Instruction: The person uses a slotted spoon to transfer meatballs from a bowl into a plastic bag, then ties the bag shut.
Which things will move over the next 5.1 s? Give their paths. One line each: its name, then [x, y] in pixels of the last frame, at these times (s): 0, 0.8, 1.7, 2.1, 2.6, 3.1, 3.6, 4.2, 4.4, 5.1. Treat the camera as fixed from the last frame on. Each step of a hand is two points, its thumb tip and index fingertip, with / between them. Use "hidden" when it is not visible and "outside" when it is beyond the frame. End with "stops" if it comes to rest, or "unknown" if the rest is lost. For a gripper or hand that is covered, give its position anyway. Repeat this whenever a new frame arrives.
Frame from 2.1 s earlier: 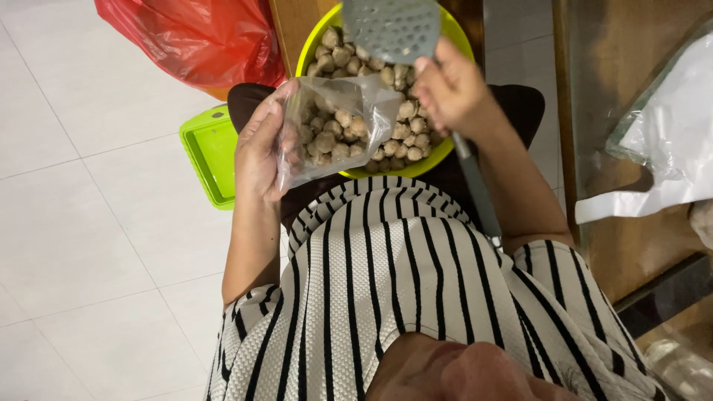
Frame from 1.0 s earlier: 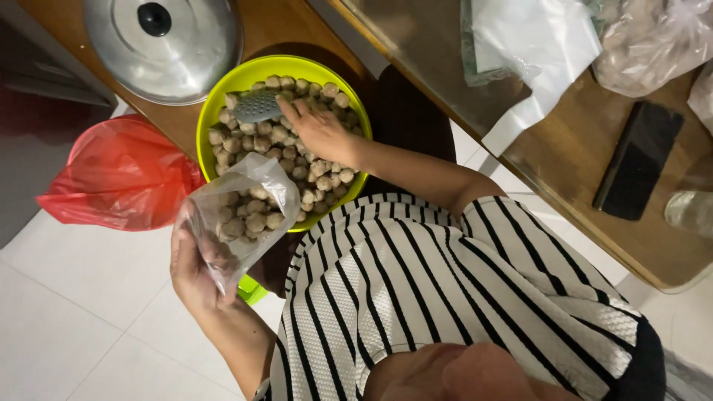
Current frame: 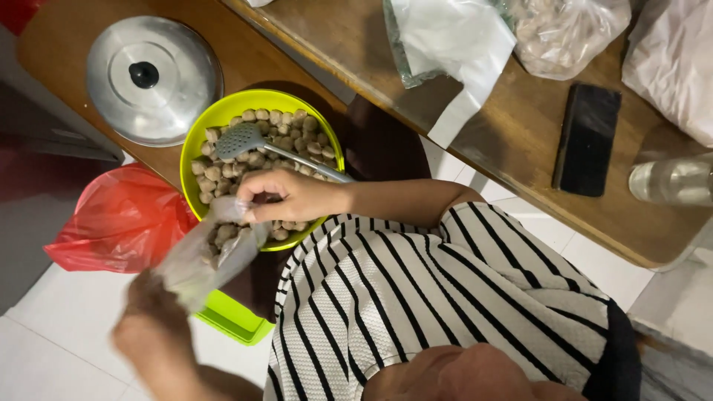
clear plastic bag: [216, 247] [269, 238] [268, 233] [270, 233] [267, 233] [275, 234] [272, 222] [275, 221] [274, 219] [286, 218]
left hand: [159, 286]/[149, 271] [242, 294]/[235, 283] [287, 222]/[267, 199] [283, 223]/[276, 219] [283, 223]/[283, 219] [273, 220]/[266, 224] [224, 232]/[227, 235] [293, 251]/[228, 213] [301, 245]/[239, 201] [286, 227]/[286, 219]
right hand: [249, 220]/[249, 220] [299, 239]/[288, 233] [293, 233]/[278, 230] [291, 213]/[280, 213] [275, 203]/[280, 209] [280, 223]/[285, 227] [316, 201]/[315, 207] [314, 234]/[286, 170] [307, 247]/[264, 188] [307, 212]/[289, 209]

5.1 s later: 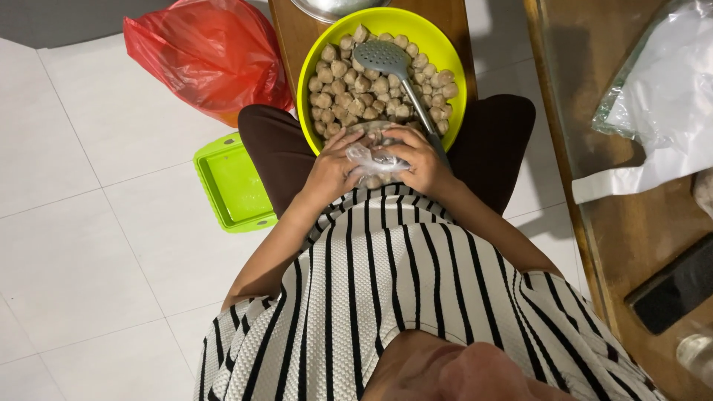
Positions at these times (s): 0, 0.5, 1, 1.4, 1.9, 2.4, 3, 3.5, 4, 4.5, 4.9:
left hand: [369, 165]/[374, 157] [368, 167]/[376, 155] [369, 174]/[376, 161] [385, 155]/[395, 155] [368, 137]/[376, 135] [393, 172]/[389, 131] [387, 156]/[387, 149] [391, 161]/[394, 156] [377, 139]/[384, 135] [369, 122]/[363, 123] [369, 132]/[363, 127]
right hand: [391, 164]/[381, 152] [391, 156]/[383, 150] [398, 174]/[401, 161] [399, 160]/[401, 159] [419, 154]/[415, 163] [406, 154]/[398, 142] [393, 168]/[387, 151] [399, 129]/[398, 123] [385, 128]/[381, 136] [367, 128]/[367, 127] [367, 151]/[367, 138]

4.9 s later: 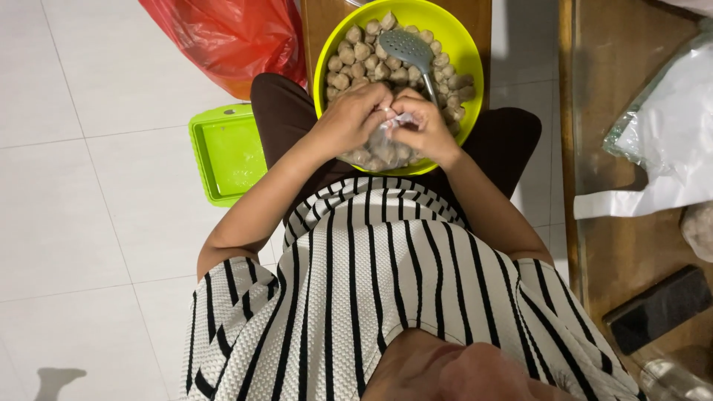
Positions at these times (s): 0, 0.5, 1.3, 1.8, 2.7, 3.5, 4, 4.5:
clear plastic bag: [381, 139] [376, 140] [382, 138] [380, 142] [588, 174] [693, 246] [680, 233] [668, 243]
pack of white plastic bags: [671, 131] [671, 131] [671, 131] [671, 131] [671, 131] [671, 131] [647, 136] [627, 131]
left hand: [391, 116]/[385, 110] [392, 112]/[386, 112] [387, 115]/[378, 117] [383, 113]/[378, 113] [354, 88]/[357, 84] [575, 145]/[592, 116] [633, 116]/[639, 115] [597, 105]/[613, 115]
right hand: [382, 136]/[385, 123] [381, 136]/[404, 128] [401, 164]/[403, 175] [377, 163]/[398, 99] [667, 260]/[672, 246] [661, 245]/outside [699, 254]/outside [638, 262]/[688, 271]

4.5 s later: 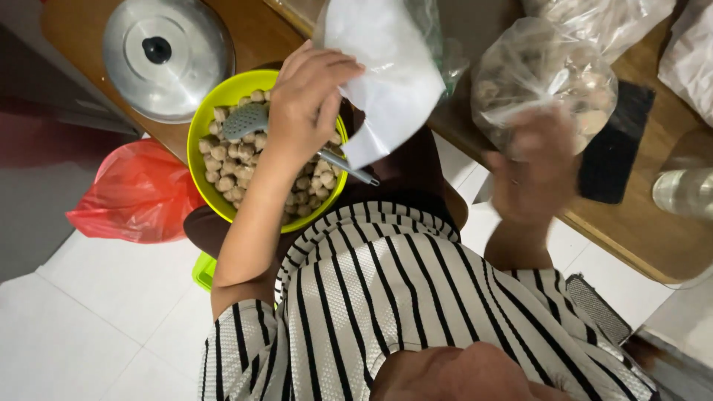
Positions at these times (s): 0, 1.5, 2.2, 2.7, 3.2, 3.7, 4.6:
clear plastic bag: hidden [552, 108] [426, 159] [307, 172] [270, 220] [224, 175] [221, 142]
pack of white plastic bags: [390, 67] [447, 30] [431, 40] [428, 27] stops
left hand: [339, 78]/[359, 72] [434, 59]/[424, 20] [365, 77]/outside [299, 183]/[294, 158] [271, 199]/[253, 157] [208, 162]/[181, 158] [212, 211]/[183, 186]
right hand: [495, 153]/[523, 136] [604, 114]/[628, 115] [460, 121]/[466, 87] [365, 161]/[331, 144] [292, 192]/[282, 182] [261, 166]/[250, 156] [280, 103]/[281, 91]

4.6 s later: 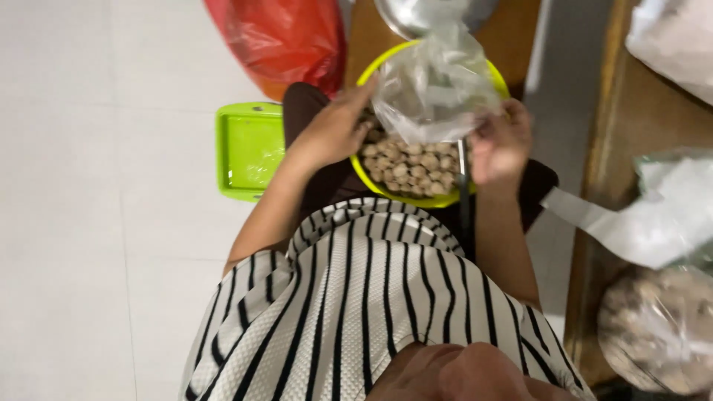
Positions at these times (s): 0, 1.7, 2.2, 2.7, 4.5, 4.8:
gray slotted spoon: [462, 156] [462, 156] [462, 156] [455, 128] [466, 165] [466, 184]
clear plastic bag: [435, 87] [477, 104] [426, 116] [341, 127] [362, 128] [360, 131]
left hand: [373, 122]/[378, 82] [397, 94]/[390, 88] [387, 111]/[392, 96] [337, 112]/[322, 98] [324, 97]/[335, 71] [324, 103]/[332, 72]
right hand: [495, 113]/[507, 106] [524, 143]/[505, 133] [494, 142]/[490, 136] [445, 141]/[473, 112] [474, 163]/[474, 157] [461, 168]/[458, 180]

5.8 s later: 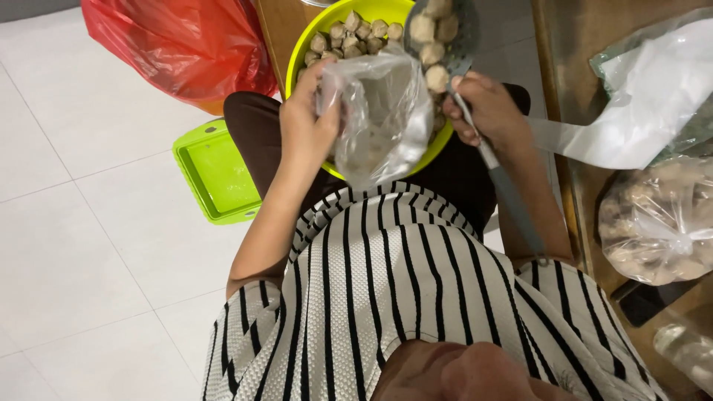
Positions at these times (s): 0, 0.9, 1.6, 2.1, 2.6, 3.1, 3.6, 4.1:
gray slotted spoon: [462, 109] [416, 135] [452, 119] [481, 93] [425, 72] [426, 107] [425, 122] [429, 122]
clear plastic bag: [377, 117] [359, 128] [360, 124] [345, 96] [323, 102] [322, 101] [325, 103] [335, 103]
left hand: [337, 82]/[337, 66] [324, 70]/[342, 80] [339, 107]/[338, 106] [290, 70]/[300, 82] [260, 78]/[278, 122] [256, 74]/[275, 134] [260, 82]/[280, 137] [299, 102]/[292, 99]
right hand: [451, 84]/[447, 104] [404, 119]/[408, 127] [444, 101]/[452, 121] [472, 63]/[463, 77] [417, 55]/[427, 48] [415, 89]/[420, 88] [413, 107]/[409, 116] [415, 106]/[410, 119]

